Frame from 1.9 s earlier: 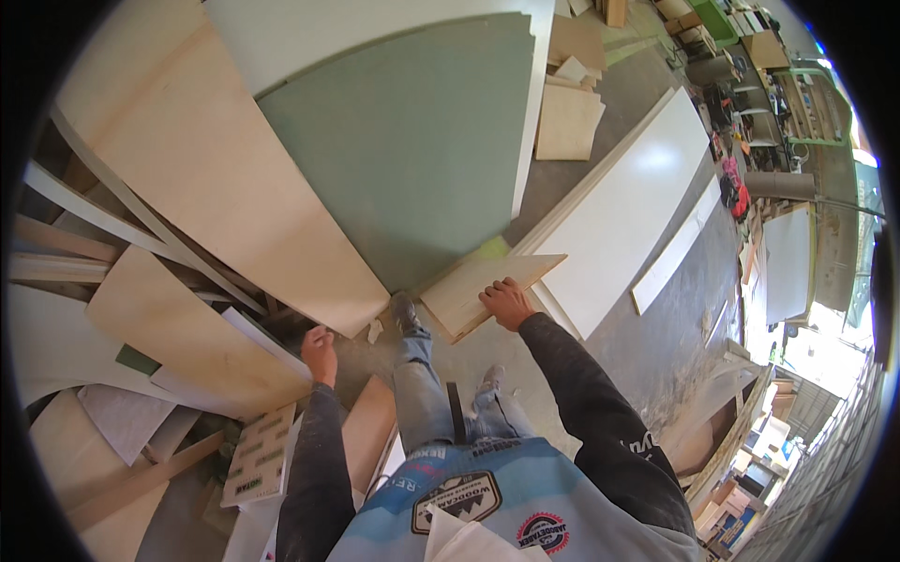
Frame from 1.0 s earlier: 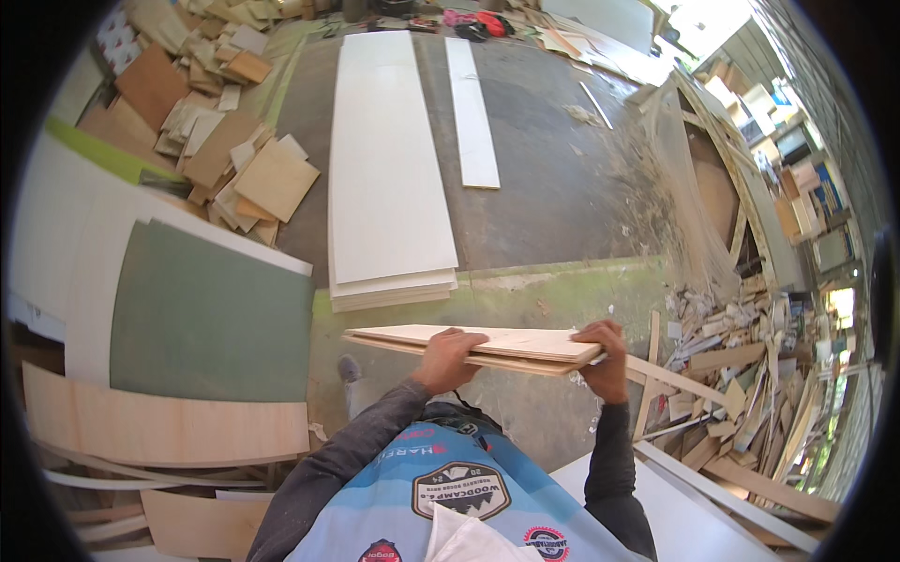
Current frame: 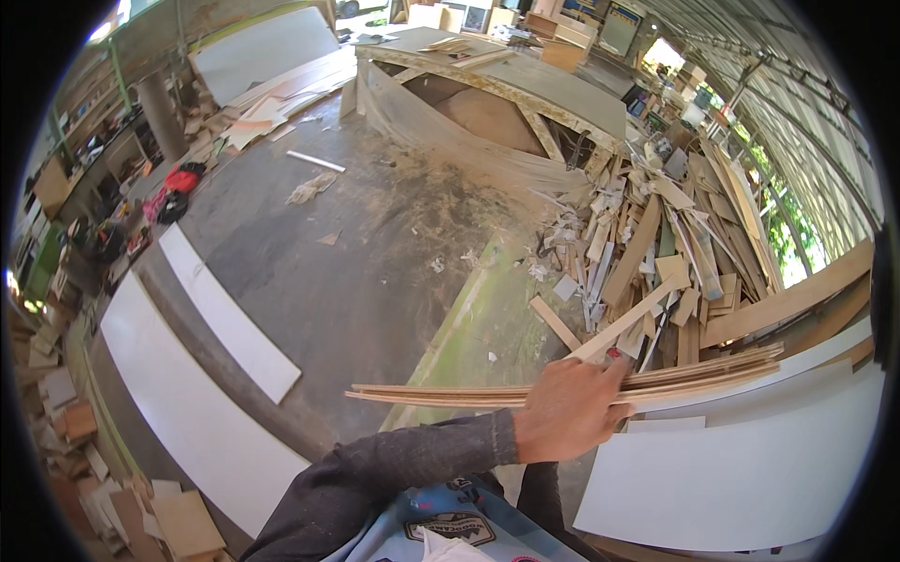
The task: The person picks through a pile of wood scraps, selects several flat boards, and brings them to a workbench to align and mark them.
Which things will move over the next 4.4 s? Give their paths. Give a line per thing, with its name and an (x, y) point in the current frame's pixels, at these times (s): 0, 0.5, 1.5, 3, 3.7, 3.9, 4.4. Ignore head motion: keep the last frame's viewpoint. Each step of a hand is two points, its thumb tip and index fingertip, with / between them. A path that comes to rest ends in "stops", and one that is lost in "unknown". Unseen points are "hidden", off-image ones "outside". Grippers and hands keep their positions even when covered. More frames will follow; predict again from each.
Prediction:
wide plywood boards: (562, 389) (603, 217) (563, 94) (580, 107) (579, 82) (570, 81) (536, 53)
left hand: (624, 409)/(614, 380) (657, 175)/(646, 161) (541, 67)/(543, 67) (566, 80)/(569, 87) (576, 67)/(575, 67) (569, 66)/(568, 66) (501, 79)/(500, 80)
right hand: (563, 402)/(554, 382) (569, 282)/(570, 269) (567, 131)/(565, 130) (602, 134)/(604, 140) (580, 107)/(576, 111) (574, 106)/(570, 110) (564, 64)/(566, 71)

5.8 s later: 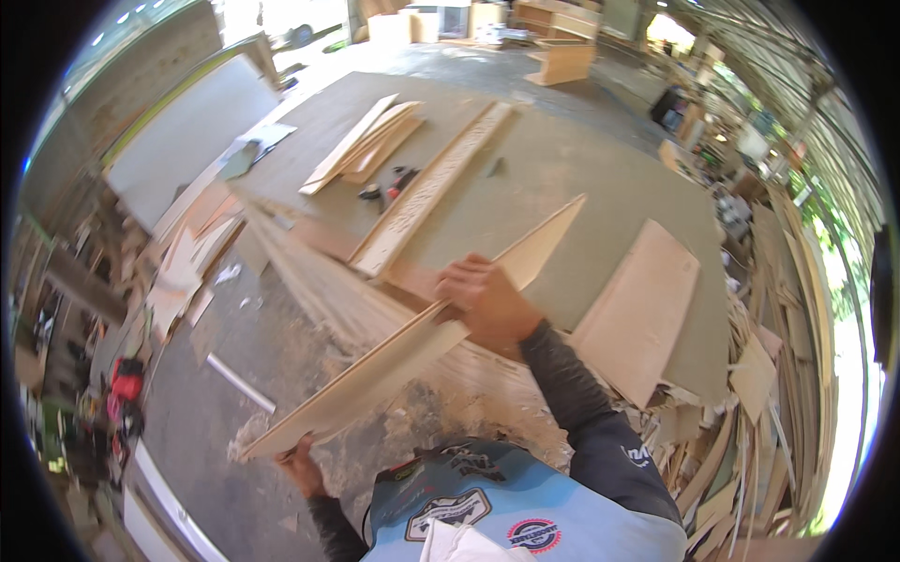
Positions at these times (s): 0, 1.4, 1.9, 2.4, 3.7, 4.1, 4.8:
wide plywood boards: (415, 344) (545, 249) (563, 285) (571, 284) (498, 284) (430, 307) (402, 359)
left hand: (307, 436)/(300, 431) (544, 359)/(531, 309) (555, 411)/(541, 353) (553, 381)/(550, 332) (492, 409)/(480, 404) (363, 406)/(356, 398) (279, 437)/(288, 427)
right hand: (443, 319)/(451, 301) (541, 298)/(544, 273) (559, 338)/(555, 318) (566, 337)/(562, 314) (523, 324)/(512, 337) (506, 347)/(498, 349) (492, 354)/(495, 356)

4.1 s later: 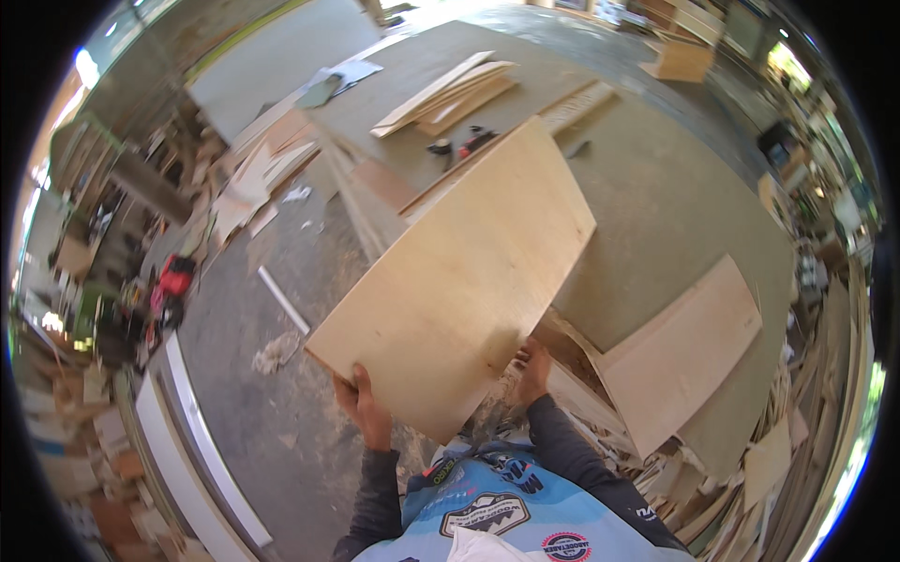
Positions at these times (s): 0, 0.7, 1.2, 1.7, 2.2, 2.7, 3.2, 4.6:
wide plywood boards: (457, 281) (421, 325) (452, 312) (488, 277) (510, 252) (520, 239) (539, 217) (564, 196)
left hand: (354, 367)/(353, 357) (284, 370)/(297, 362) (330, 364)/(345, 355) (365, 330)/(379, 325) (405, 333)/(400, 342) (421, 321)/(420, 331) (452, 287)/(453, 297) (461, 245)/(474, 215)
right hand: (530, 340)/(523, 340) (514, 343)/(517, 346) (529, 318)/(549, 314) (556, 283)/(579, 280) (570, 260)/(593, 261) (577, 250)/(600, 250) (595, 225)/(614, 227) (524, 292)/(541, 275)

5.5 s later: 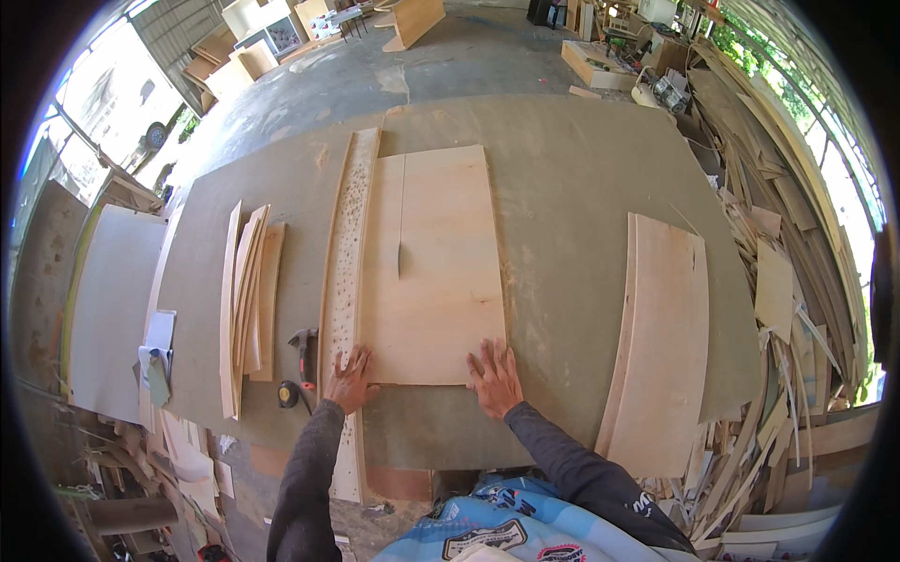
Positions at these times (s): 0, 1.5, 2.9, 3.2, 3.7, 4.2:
wide plywood boards: (433, 270) (435, 210) (470, 176) (471, 174) stops
narrow plywood strip: hidden hidden (394, 158) (388, 150) (368, 159) (275, 226)
left hand: (378, 390)/(370, 354) (377, 312)/(372, 280) (398, 208)/(371, 210) (389, 202)/(374, 203) (355, 211)/(350, 213) (267, 309)/(253, 297)
right hand: (471, 383)/(472, 355) (469, 303)/(469, 276) (504, 252)/(514, 228) (499, 251)/(509, 225) (506, 252)/(515, 226) (488, 208)/(514, 196)

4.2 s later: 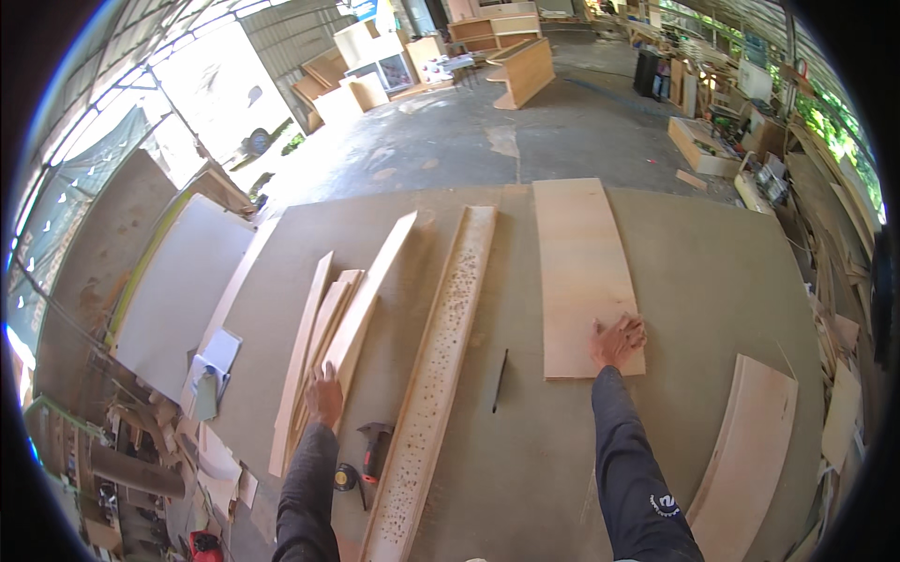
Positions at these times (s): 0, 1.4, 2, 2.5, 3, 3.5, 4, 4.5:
wide plywood boards: (586, 274) (547, 522) outside outside (461, 557) (469, 532) (474, 509) (481, 473)
narrow plywood strip: (366, 298) (365, 322) stops
left hand: (341, 382)/(328, 366) outside outside outside outside outside outside outside
right hand: (599, 324)/(628, 314) outside outside outside (509, 544)/(526, 534) (519, 510)/(537, 500) (527, 486)/(544, 475) (535, 438)/(551, 428)

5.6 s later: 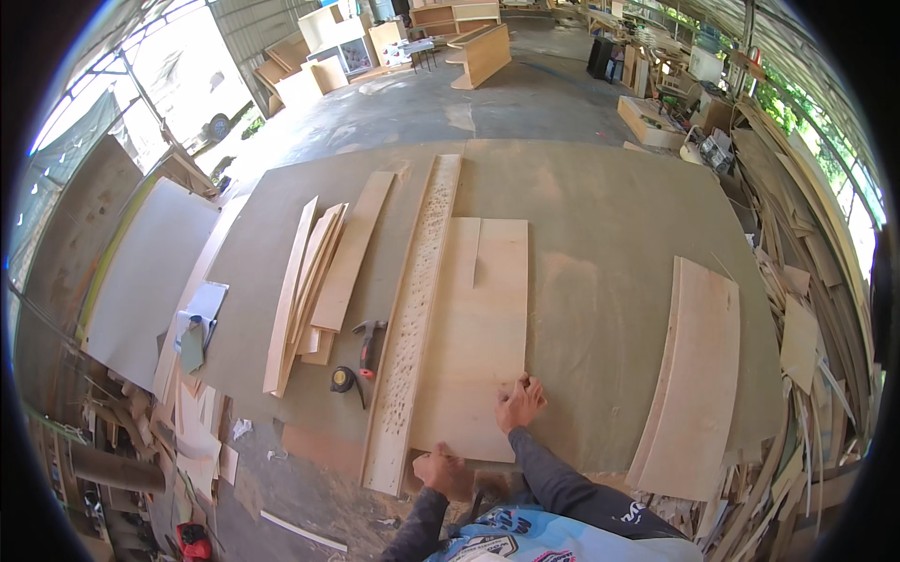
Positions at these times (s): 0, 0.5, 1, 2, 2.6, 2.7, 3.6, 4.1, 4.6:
wide plywood boards: (474, 337) (477, 280) (482, 274) (488, 230) (512, 209) (519, 204) (523, 193) (524, 194) (537, 213)
narrow plywood strip: hidden hidden hidden hidden (468, 205) (468, 199) (461, 174) (343, 186) (295, 262)
left hand: (439, 442)/(444, 452) (446, 375)/(451, 385) (439, 380)/(428, 355) (442, 318)/(437, 291) (446, 289)/(441, 265) (445, 280)/(441, 257) (450, 218)/(446, 220) (320, 274)/(314, 264) (312, 410)/(295, 400)
right hand: (502, 394)/(519, 379) (502, 328)/(521, 315) (495, 395)/(507, 367) (505, 319)/(510, 300) (524, 289)/(532, 272) (538, 278)/(547, 262) (528, 264)/(559, 244) (527, 265)/(560, 244) (525, 294)/(567, 263)

